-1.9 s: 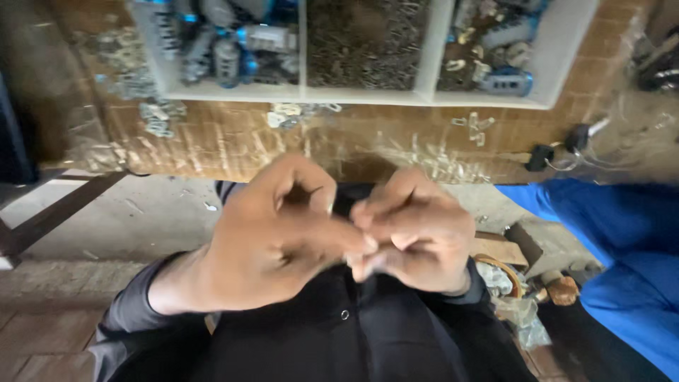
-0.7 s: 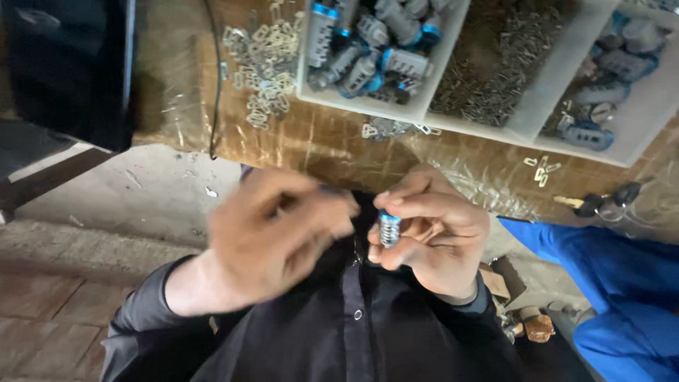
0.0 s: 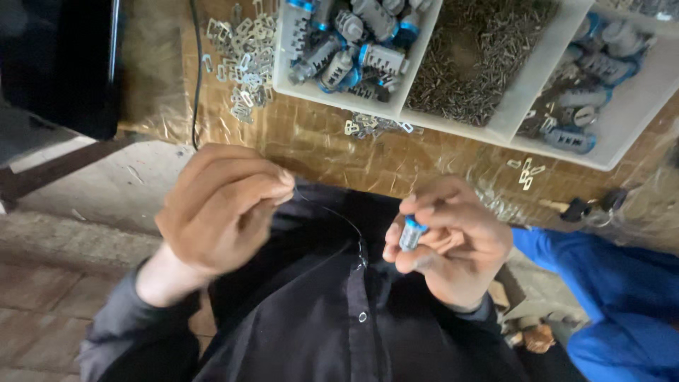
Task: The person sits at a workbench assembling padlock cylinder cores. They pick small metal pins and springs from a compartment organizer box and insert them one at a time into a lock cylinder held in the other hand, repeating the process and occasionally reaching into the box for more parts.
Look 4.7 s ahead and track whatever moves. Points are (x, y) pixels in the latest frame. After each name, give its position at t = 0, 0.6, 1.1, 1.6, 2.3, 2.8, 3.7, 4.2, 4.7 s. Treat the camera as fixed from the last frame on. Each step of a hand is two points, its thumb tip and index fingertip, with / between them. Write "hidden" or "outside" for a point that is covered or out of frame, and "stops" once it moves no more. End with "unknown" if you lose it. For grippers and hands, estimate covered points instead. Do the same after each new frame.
grey lock cylinder with blue cap: (411, 233) (395, 276) (578, 280) (399, 222) hidden hidden hidden hidden hidden
grey lock cylinder with blue cap: hidden hidden hidden hidden hidden (616, 91) (557, 111) (541, 120) (541, 118)
pair of black-headed keys on a ring: (592, 207) (592, 207) (480, 222) (339, 241) hidden hidden hidden hidden hidden
left hand: (293, 171)/(289, 168) (385, 290)/(402, 246) (581, 271)/(623, 252) (392, 232)/(399, 219) (427, 67)/(419, 53) (447, 75)/(452, 63) (545, 107)/(558, 79) (560, 115)/(523, 100) (551, 113)/(538, 82)
right hand: (403, 260)/(420, 212) (396, 297)/(400, 252) (576, 290)/(590, 275) (422, 224)/(432, 213) (563, 121)/(553, 95) (649, 104)/(645, 70) (508, 130)/(603, 79) (524, 132)/(579, 113) (512, 138)/(585, 105)

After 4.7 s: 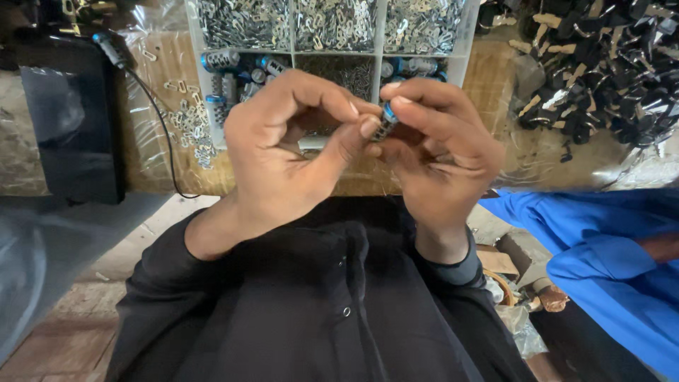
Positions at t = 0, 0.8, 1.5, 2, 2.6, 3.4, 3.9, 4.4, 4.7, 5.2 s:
grey lock cylinder with blue cap: (385, 121) (376, 126) (379, 122) (409, 102) (396, 105) (384, 115) (380, 121) (386, 94) (382, 99) (376, 105)
left hand: (366, 122)/(346, 109) (357, 123)/(333, 113) (360, 128)/(344, 116) (341, 96)/(351, 85) (340, 100)/(344, 83) (363, 117)/(350, 105) (358, 127)/(349, 116) (348, 100)/(353, 89) (354, 105)/(353, 95) (356, 112)/(354, 94)
right hand: (380, 135)/(397, 110) (370, 140)/(389, 113) (368, 134)/(388, 114) (390, 126)/(426, 84) (377, 124)/(408, 95) (370, 128)/(395, 105) (368, 131)/(384, 114) (371, 112)/(401, 80) (370, 113)/(395, 83) (369, 118)/(392, 94)

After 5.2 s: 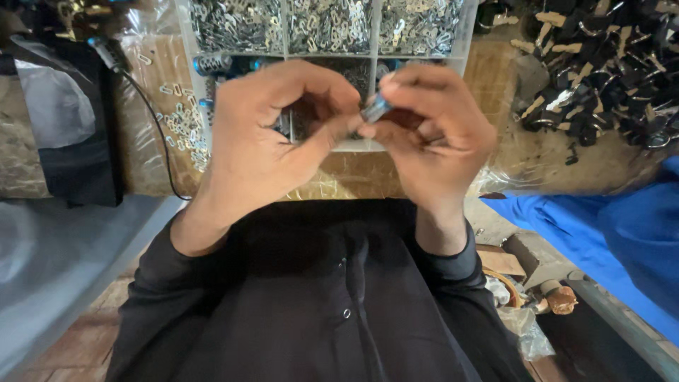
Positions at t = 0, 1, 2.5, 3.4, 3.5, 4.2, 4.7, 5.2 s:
grey lock cylinder with blue cap: (376, 108) (385, 103) (420, 224) (430, 218) (431, 216) (523, 169) (435, 215) (373, 227)
pair of black-headed keys on a ring: hidden hidden hidden hidden (300, 194) (446, 175) stops
right hand: (369, 121)/(391, 97) (373, 115)/(397, 96) (405, 236)/(430, 222) (412, 227)/(443, 214) (416, 223)/(446, 212) (500, 184)/(549, 167) (423, 227)/(453, 202) (366, 246)/(383, 221)

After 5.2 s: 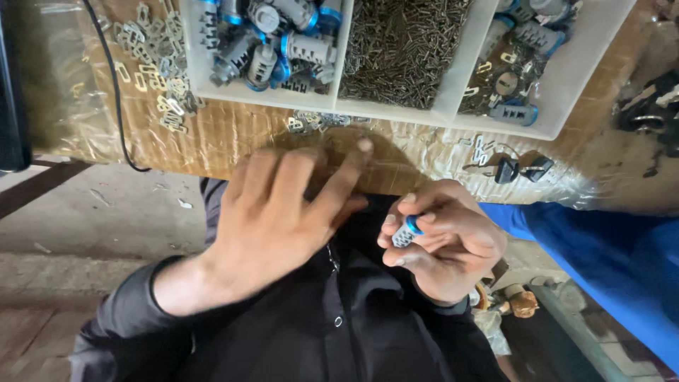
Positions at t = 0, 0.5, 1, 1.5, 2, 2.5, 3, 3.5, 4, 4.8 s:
grey lock cylinder with blue cap: (407, 231) (409, 231) (396, 219) (351, 250) (378, 237) (390, 239) (395, 232) (383, 272) (423, 259) (399, 240)
left hand: (340, 189)/(349, 145) (324, 197)/(350, 177) (375, 237)/(380, 227) (348, 264)/(337, 244) (367, 262)/(379, 242) (357, 208)/(349, 164) (335, 230)/(342, 225) (380, 270)/(396, 247) (420, 273)/(416, 237) (363, 235)/(380, 229)
right hand: (393, 254)/(425, 226) (391, 255)/(426, 219) (388, 248)/(410, 205) (355, 276)/(358, 242) (377, 271)/(386, 229) (382, 270)/(393, 224) (389, 262)/(405, 218) (382, 286)/(386, 250) (414, 289)/(423, 252) (392, 270)/(413, 226)

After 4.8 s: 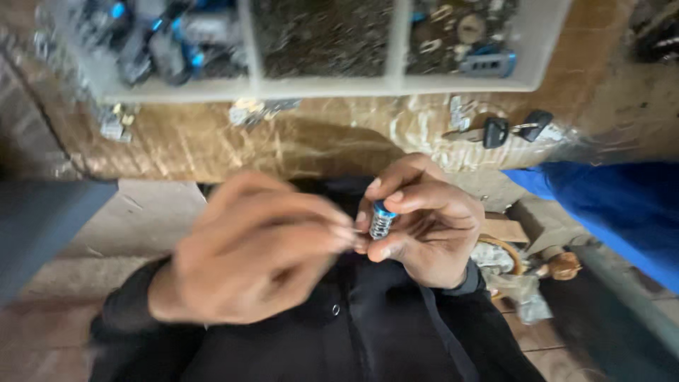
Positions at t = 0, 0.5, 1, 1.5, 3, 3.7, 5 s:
grey lock cylinder with blue cap: (381, 221) (313, 230) (313, 222) (359, 218) (345, 213) (321, 262) (437, 196)
left hand: (335, 222)/(343, 215) (268, 234)/(261, 190) (233, 192)/(218, 170) (206, 193)/(191, 193) (236, 263)/(229, 263) (303, 260)/(296, 228) (281, 233)/(289, 216)
right hand: (377, 254)/(395, 204) (325, 253)/(321, 208) (320, 250)/(319, 203) (361, 246)/(373, 199) (341, 239)/(355, 196) (334, 271)/(325, 236) (425, 227)/(460, 175)

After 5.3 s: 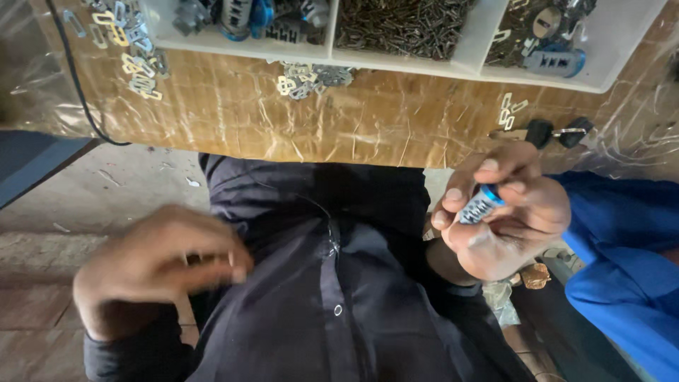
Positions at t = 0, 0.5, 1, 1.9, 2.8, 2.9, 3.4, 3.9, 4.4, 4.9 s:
grey lock cylinder with blue cap: (480, 205) (446, 218) (429, 199) (400, 204) (387, 198) (391, 224) (363, 227) (352, 196) (422, 249) (568, 189)
pair of black-headed keys on a ring: (552, 133) (552, 133) (552, 133) (552, 133) (552, 133) (552, 133) (552, 133) (552, 133) (552, 133) (542, 231)
left hand: (261, 257)/(273, 245) (363, 99)/(373, 52) (300, 121)/(312, 87) (408, 215)/(403, 205) (273, 156)/(209, 88) (284, 164)/(219, 89) (280, 162)/(234, 100) (308, 215)/(292, 209) (421, 267)/(452, 221) (492, 207)/(524, 166)
right hand: (457, 234)/(509, 188) (429, 244)/(472, 200) (417, 232)/(449, 184) (391, 231)/(408, 188) (380, 225)/(401, 183) (381, 244)/(399, 207) (361, 247)/(376, 203) (352, 224)/(367, 174) (417, 280)/(425, 231) (553, 197)/(577, 176)

